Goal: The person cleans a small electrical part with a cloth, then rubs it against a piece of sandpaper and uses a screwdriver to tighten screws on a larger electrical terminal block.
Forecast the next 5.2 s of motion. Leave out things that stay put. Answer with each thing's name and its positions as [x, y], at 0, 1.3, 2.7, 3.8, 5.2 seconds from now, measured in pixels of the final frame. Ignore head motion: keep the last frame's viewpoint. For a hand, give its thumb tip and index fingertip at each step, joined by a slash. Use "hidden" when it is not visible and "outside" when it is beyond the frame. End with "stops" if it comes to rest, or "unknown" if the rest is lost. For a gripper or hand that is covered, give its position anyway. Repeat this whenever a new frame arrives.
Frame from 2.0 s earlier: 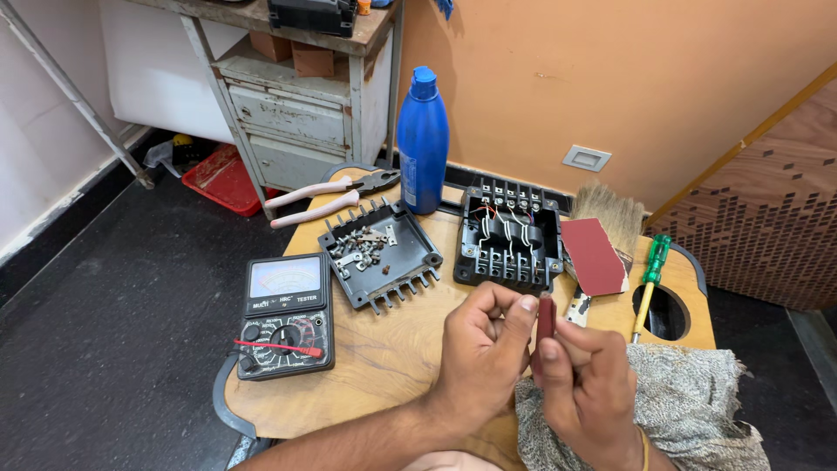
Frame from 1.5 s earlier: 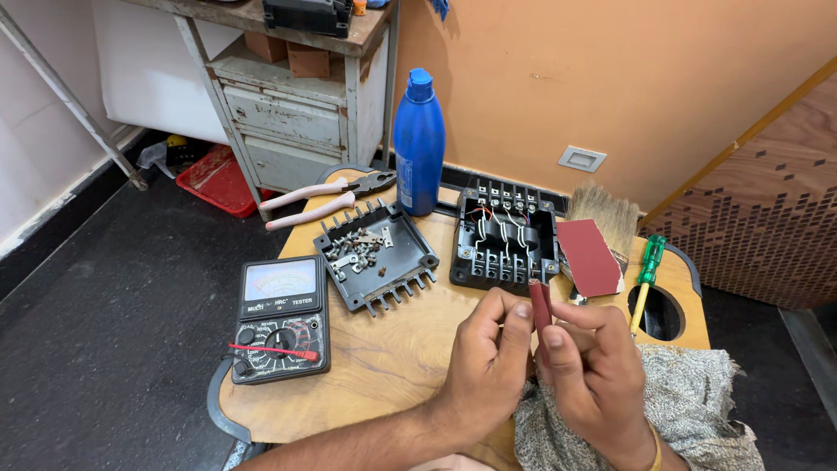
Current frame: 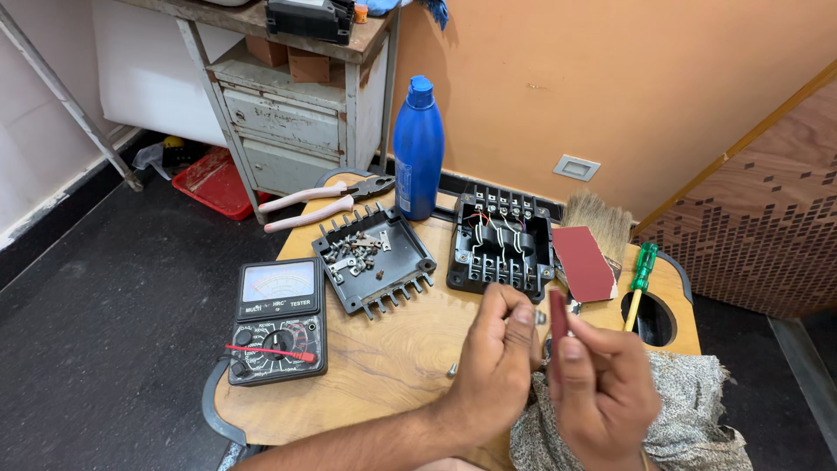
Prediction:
folded red sandpaper strip: [558, 323] [582, 324] [566, 346] [574, 338] [600, 332]
small metal terminal screw with washer: [540, 318] [544, 316] [560, 340] hidden [564, 342]
left hand: [527, 310]/[533, 323] [533, 306]/[536, 320] [555, 335]/[545, 330] [559, 346]/[543, 341] [554, 339]/[553, 332]
right hand: [576, 346]/[573, 329] [584, 347]/[589, 330] [581, 365]/[593, 353] [576, 359]/[593, 356] [620, 357]/[610, 348]

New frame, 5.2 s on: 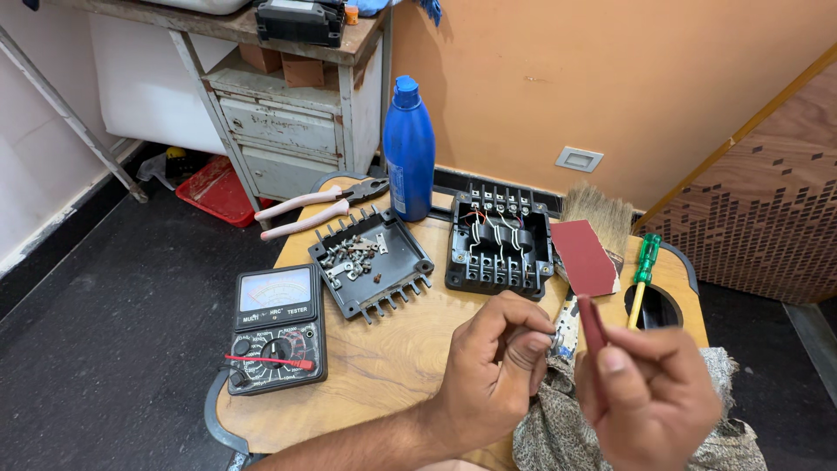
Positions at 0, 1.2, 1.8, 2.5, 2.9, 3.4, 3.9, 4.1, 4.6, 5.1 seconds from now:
folded red sandpaper strip: [592, 330] [560, 334] [551, 338] [560, 343] [572, 335] [579, 345] [566, 329] [567, 326] [572, 333] [569, 327]
small metal terminal screw with washer: [555, 340] [542, 328] [536, 321] [549, 332] [556, 338] [560, 340] [553, 337] [561, 343] [552, 329] [555, 335]
left hand: [544, 338]/[545, 330] [530, 320]/[537, 320] [530, 321]/[532, 321] [542, 322]/[546, 325] [548, 331]/[551, 335] [546, 329]/[557, 335] [544, 323]/[549, 330] [556, 330]/[563, 339] [540, 319]/[554, 326] [539, 323]/[553, 329]
right hand: [612, 354]/[603, 345] [571, 355]/[587, 341] [560, 354]/[576, 342] [564, 366]/[584, 351] [581, 359]/[598, 342] [573, 382]/[593, 361] [591, 346]/[597, 328] [597, 343]/[596, 322] stops

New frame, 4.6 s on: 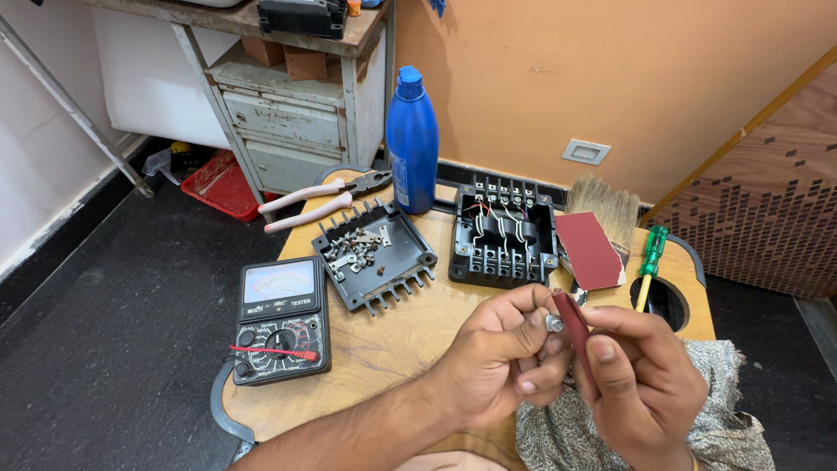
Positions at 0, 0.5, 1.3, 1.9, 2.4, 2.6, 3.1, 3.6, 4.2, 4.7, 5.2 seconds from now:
folded red sandpaper strip: [574, 327] [571, 321] [575, 345] [551, 369] [639, 339] [582, 352] [598, 329] [583, 331] [564, 315] [579, 310] [579, 316]
small metal terminal screw with washer: [553, 323] [557, 329] [562, 350] [565, 347] [568, 344] [562, 335] [556, 326] [564, 328] [554, 318] [566, 328] [563, 314]
left hand: [541, 313]/[556, 320] [541, 317]/[555, 323] [554, 341]/[562, 344] [566, 331]/[568, 350] [557, 329]/[566, 333] [555, 329]/[562, 328] [543, 317]/[552, 320] [546, 319]/[554, 318] [543, 313]/[551, 312] [555, 324]/[560, 318] [547, 316]/[552, 311]
right hand: [602, 340]/[592, 314] [599, 339]/[597, 312] [602, 348]/[590, 330] [584, 363]/[577, 347] [675, 361]/[656, 328] [600, 359]/[608, 331] [614, 339]/[613, 324] [598, 345]/[609, 322] [579, 327]/[590, 310] [595, 326]/[609, 306] [597, 329]/[605, 308]

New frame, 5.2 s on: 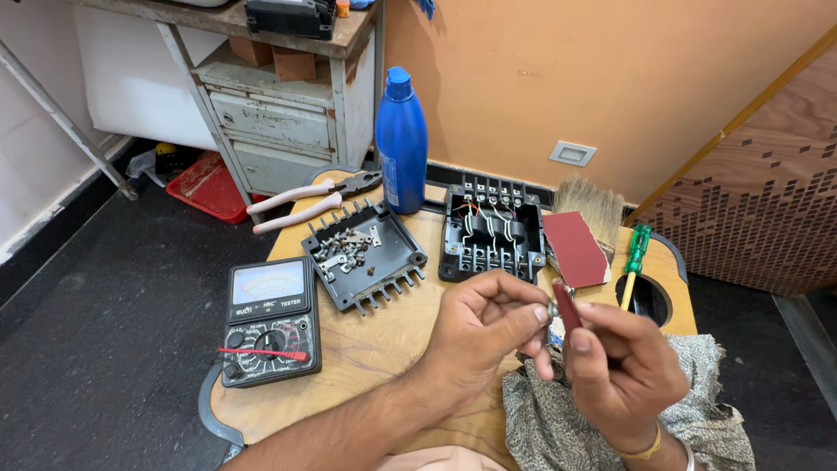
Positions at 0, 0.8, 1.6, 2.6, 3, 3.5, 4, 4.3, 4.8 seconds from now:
folded red sandpaper strip: [568, 311] [563, 315] [552, 303] [552, 318] [570, 277] [557, 314] [552, 303] [556, 313] [580, 300]
left hand: [537, 313]/[541, 307] [535, 307]/[540, 300] [536, 310]/[536, 308] [523, 305]/[526, 317] [522, 305]/[526, 302] [529, 315]/[530, 307] [558, 359]/[537, 357] [545, 346]/[535, 332] [543, 362]/[536, 346]
right hand: [585, 324]/[593, 304] [581, 323]/[590, 306] [568, 311]/[575, 298] [559, 324]/[563, 304] [576, 308]/[576, 300] [577, 335]/[588, 316] [565, 325]/[577, 314] [566, 335]/[574, 331] [610, 319]/[594, 310]

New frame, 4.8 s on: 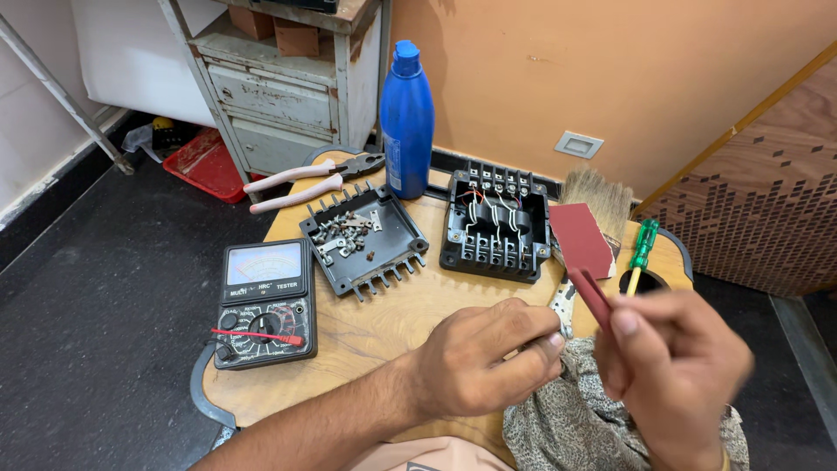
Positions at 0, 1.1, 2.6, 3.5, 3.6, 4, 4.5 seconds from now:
folded red sandpaper strip: [592, 298] [571, 308] [551, 319] [511, 317] [507, 317] [496, 316] [496, 316]
small metal terminal screw with washer: hidden [541, 297] [537, 296] [555, 326] [562, 329] [568, 352] [575, 379]
grey woven cloth: [602, 419] [602, 419] [602, 419] [603, 436] [605, 440] [635, 414] [629, 408]
left hand: [553, 359]/[549, 343] [537, 311]/[524, 306] [521, 305]/[510, 309] [536, 337]/[525, 331] [544, 339]/[535, 332] [558, 371]/[564, 357] [560, 393]/[563, 383]
right hand: [623, 319]/[607, 309] [603, 322]/[597, 316] [578, 341]/[584, 324] [560, 411]/[580, 364] [544, 416]/[552, 384] [579, 382]/[582, 344] [583, 380]/[584, 363]

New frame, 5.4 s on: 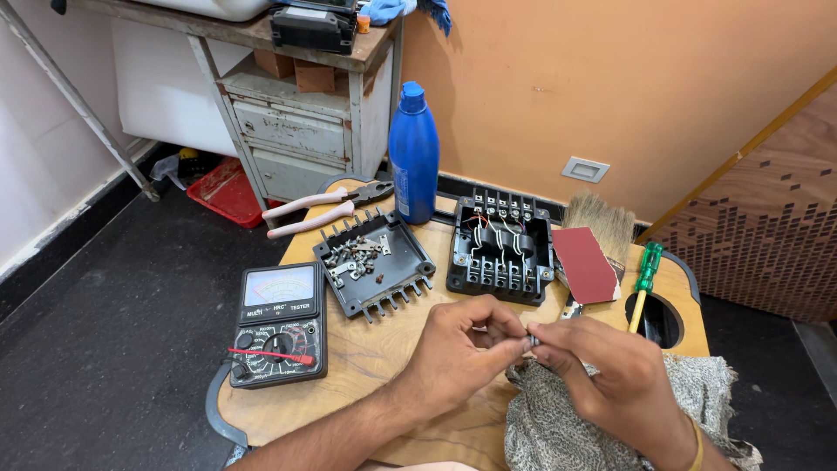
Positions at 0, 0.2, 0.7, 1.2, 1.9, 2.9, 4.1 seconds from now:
small metal terminal screw with washer: [532, 340] [538, 312] [504, 200] [482, 202] stops
left hand: [523, 345]/[519, 337] [518, 319]/[505, 325] [497, 242]/[483, 226] [516, 256]/[480, 222] [512, 260]/[482, 223] [512, 256]/[471, 215] [515, 261]/[490, 231]
right hand: [539, 354]/[536, 327] [543, 325]/[537, 301] [512, 209]/[506, 199] [493, 205]/[487, 197] [497, 210]/[488, 204] [493, 203]/[492, 193] [490, 204]/[489, 194]

